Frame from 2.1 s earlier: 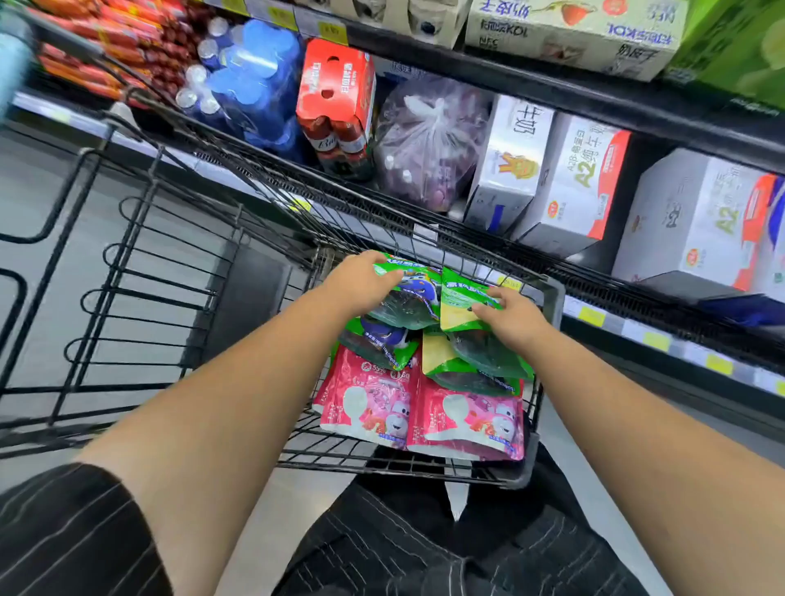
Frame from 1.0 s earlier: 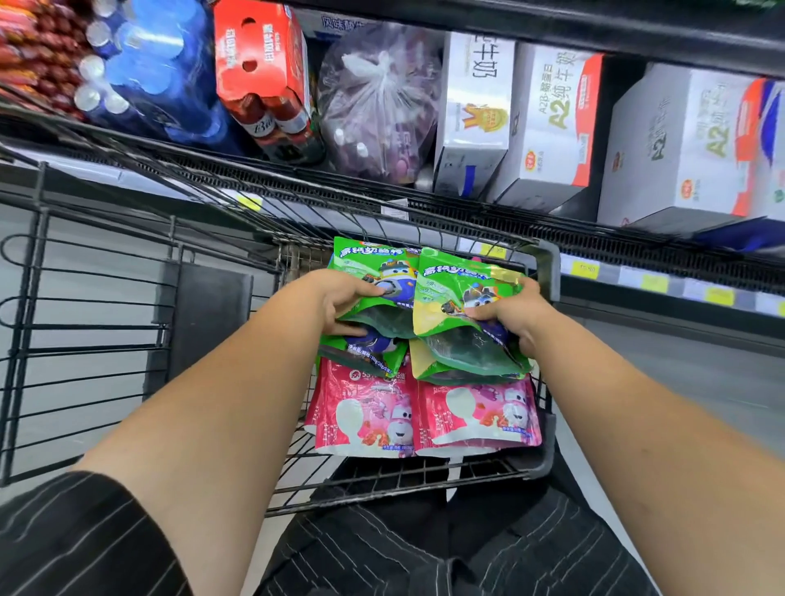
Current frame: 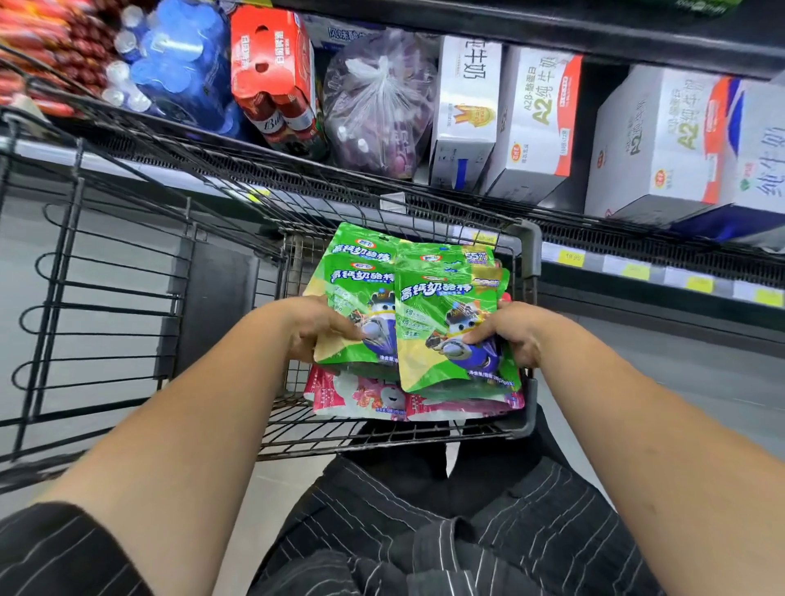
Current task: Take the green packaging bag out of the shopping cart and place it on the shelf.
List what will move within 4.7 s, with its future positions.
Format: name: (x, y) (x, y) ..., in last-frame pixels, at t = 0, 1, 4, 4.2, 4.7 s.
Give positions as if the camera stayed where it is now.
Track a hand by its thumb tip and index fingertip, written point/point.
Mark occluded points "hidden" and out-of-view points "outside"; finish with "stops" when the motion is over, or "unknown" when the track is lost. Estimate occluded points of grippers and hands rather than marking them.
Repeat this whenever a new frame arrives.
green cheese stick pouch: (449, 329) (671, 247) outside outside outside
green cheese stick pouch: (361, 310) (501, 224) (781, 83) outside outside
left hand: (368, 334)/(360, 326) (489, 265)/(499, 209) outside/(734, 90) outside/(742, 82) outside
right hand: (459, 348)/(477, 312) (701, 255)/(694, 223) outside outside outside

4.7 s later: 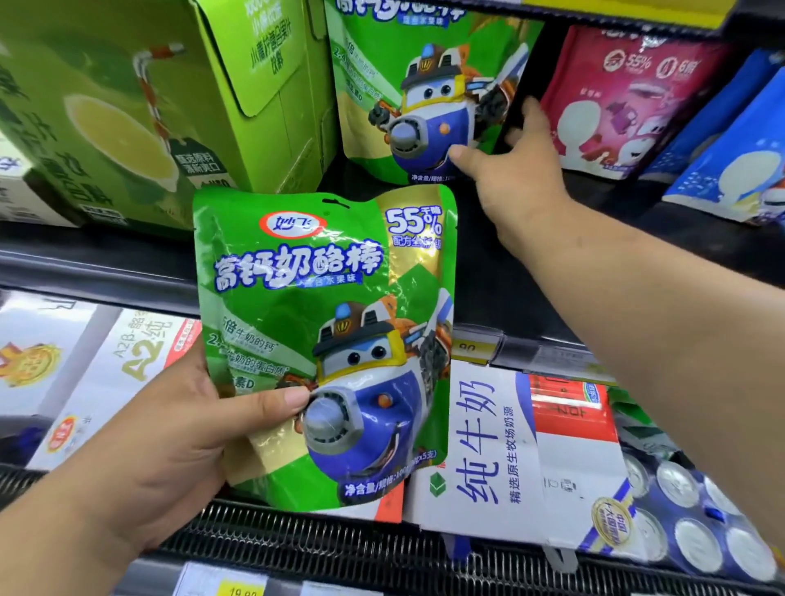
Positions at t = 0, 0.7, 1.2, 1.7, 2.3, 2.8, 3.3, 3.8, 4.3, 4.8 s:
green cheese stick pouch: (329, 347) (437, 218) (434, 129) (429, 99) (407, 150) stops
left hand: (300, 479)/(320, 336) (392, 301)/(383, 206) (391, 189)/(366, 117) (389, 143)/(314, 65) (398, 204)/(322, 136) (211, 330)/(103, 158) unknown
right hand: (444, 147)/(511, 110) (457, 285)/(437, 240) (442, 176)/(458, 131) (437, 139)/(477, 96) (441, 201)/(516, 138) (350, 380)/(434, 175) unknown

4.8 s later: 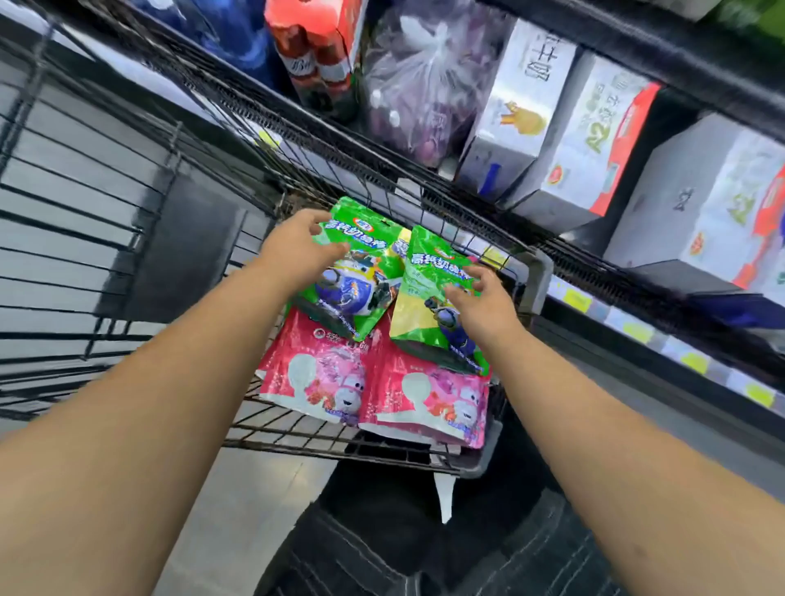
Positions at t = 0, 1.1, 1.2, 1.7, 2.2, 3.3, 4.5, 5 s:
green cheese stick pouch: (442, 301) (444, 303) (443, 302) (469, 284) (670, 253) outside outside outside
green cheese stick pouch: (353, 268) (358, 264) (356, 263) (337, 272) (474, 227) outside outside outside
left hand: (348, 242)/(326, 214) (345, 282)/(348, 244) (339, 288)/(342, 243) (315, 307)/(314, 244) (420, 279)/(436, 179) outside (744, 178)/(779, 103) (718, 186)/outside
right hand: (450, 288)/(466, 272) (444, 323)/(453, 319) (449, 326)/(460, 308) (483, 329)/(489, 284) (693, 327)/(742, 264) outside outside outside

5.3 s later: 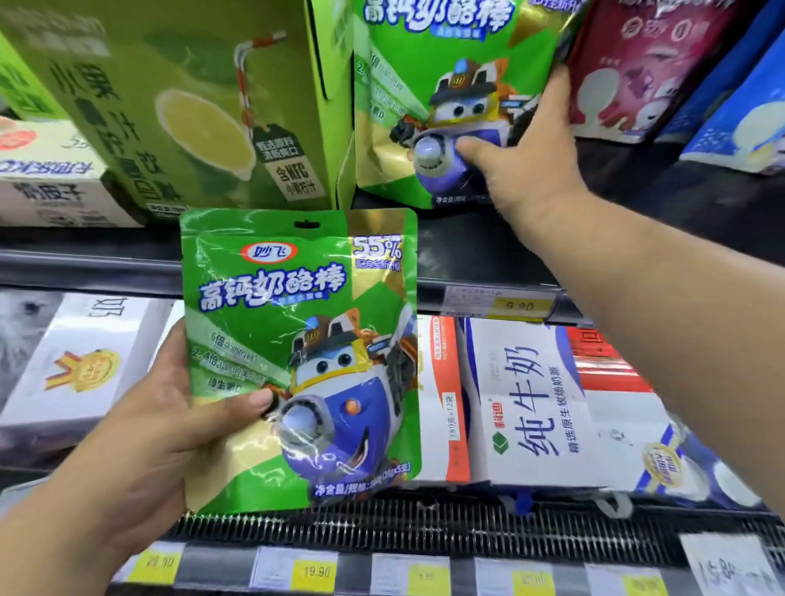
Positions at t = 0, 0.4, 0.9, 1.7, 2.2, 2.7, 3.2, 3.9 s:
green cheese stick pouch: (451, 92) (453, 84) (476, 38) hidden hidden hidden hidden hidden
green cheese stick pouch: (300, 359) (329, 328) (442, 256) (487, 129) (475, 117) (471, 98) (458, 131) (458, 131)
left hand: (267, 414)/(261, 323) (301, 386)/(291, 279) (388, 327)/(381, 214) (442, 198)/(370, 103) (440, 198)/(366, 102) (433, 181)/(373, 77) (439, 232)/(370, 138) unknown
right hand: (458, 144)/(529, 80) (462, 163)/(540, 104) (469, 300)/(482, 247) (491, 180)/(566, 106) (474, 199)/(545, 142) (465, 180)/(527, 123) (482, 215)/(551, 149) unknown

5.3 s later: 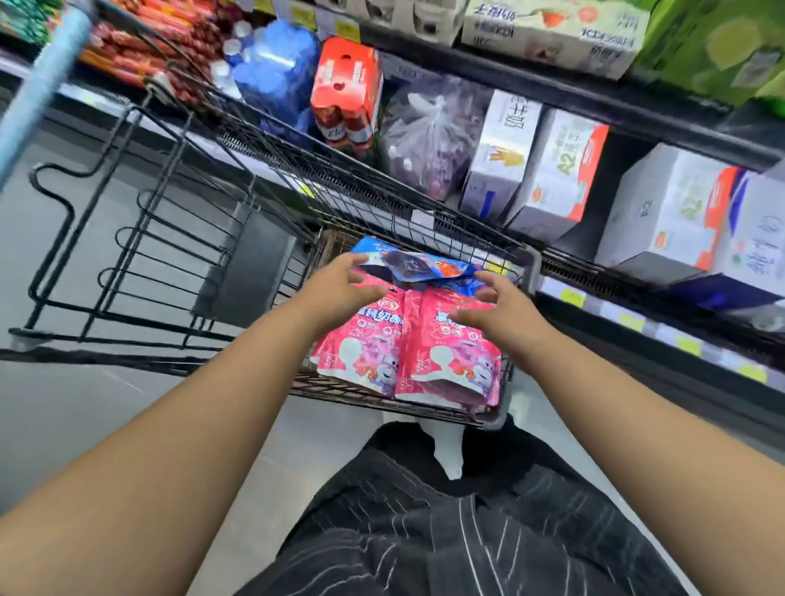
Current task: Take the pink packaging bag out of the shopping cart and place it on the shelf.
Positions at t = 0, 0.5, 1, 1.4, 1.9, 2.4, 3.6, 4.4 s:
pink cheese stick pouch: (451, 348) (452, 343) (440, 345) (442, 342) (442, 351) (543, 321) outside outside
pink cheese stick pouch: (365, 338) (369, 328) (367, 329) (367, 329) (353, 328) (409, 290) outside outside
left hand: (387, 286)/(367, 258) (371, 340)/(342, 309) (367, 347)/(357, 325) (368, 358)/(360, 331) (343, 355)/(342, 317) (389, 329)/(393, 270) outside outside
right hand: (447, 317)/(472, 276) (439, 364)/(492, 323) (427, 370)/(486, 323) (436, 363)/(461, 357) (451, 375)/(461, 340) (556, 355)/(575, 303) outside outside

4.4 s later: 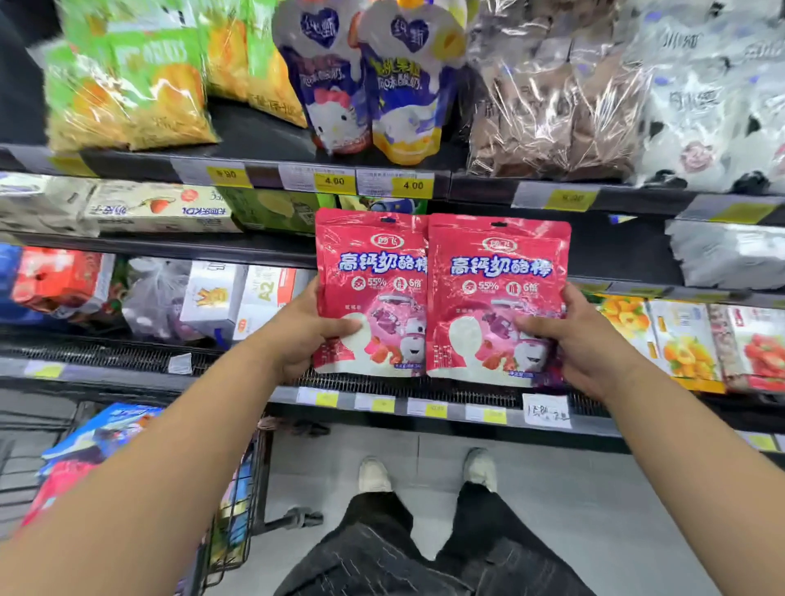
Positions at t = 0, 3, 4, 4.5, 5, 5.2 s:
pink cheese stick pouch: (495, 301) (504, 139) hidden hidden hidden hidden
pink cheese stick pouch: (372, 292) (455, 232) (502, 165) (499, 158) (493, 205) (493, 205)
left hand: (359, 329)/(354, 282) (445, 269)/(426, 214) (485, 199)/(441, 152) (478, 197)/(433, 156) (478, 266)/(443, 223) (461, 297)/(423, 254)
right hand: (511, 324)/(522, 286) (505, 198)/(534, 176) (500, 200)/(524, 168) (497, 197)/(522, 169) (502, 260)/(522, 226) (493, 287)/(508, 246)

